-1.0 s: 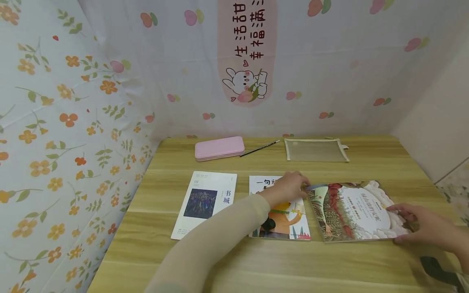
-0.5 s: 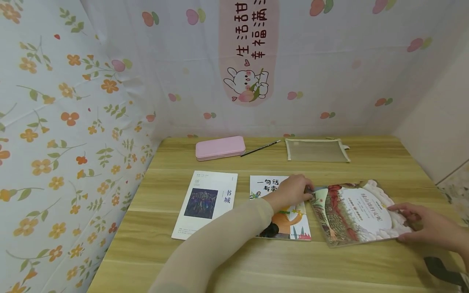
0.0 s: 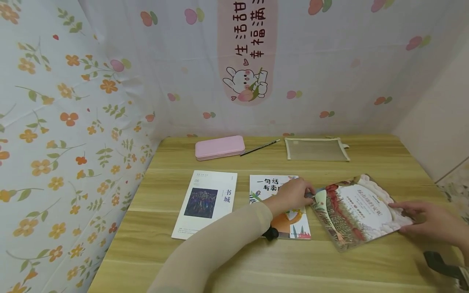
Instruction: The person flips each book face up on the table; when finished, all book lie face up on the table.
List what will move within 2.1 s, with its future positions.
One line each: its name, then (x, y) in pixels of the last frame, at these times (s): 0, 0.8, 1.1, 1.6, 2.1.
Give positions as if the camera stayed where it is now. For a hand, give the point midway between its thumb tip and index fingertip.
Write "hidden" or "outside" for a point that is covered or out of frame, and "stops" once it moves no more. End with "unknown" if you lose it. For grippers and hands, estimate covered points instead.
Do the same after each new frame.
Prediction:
left hand: (318, 199) (320, 212) (323, 219) (330, 228) (340, 235)
right hand: (399, 219) (396, 202) (392, 196) (385, 189) (378, 182)

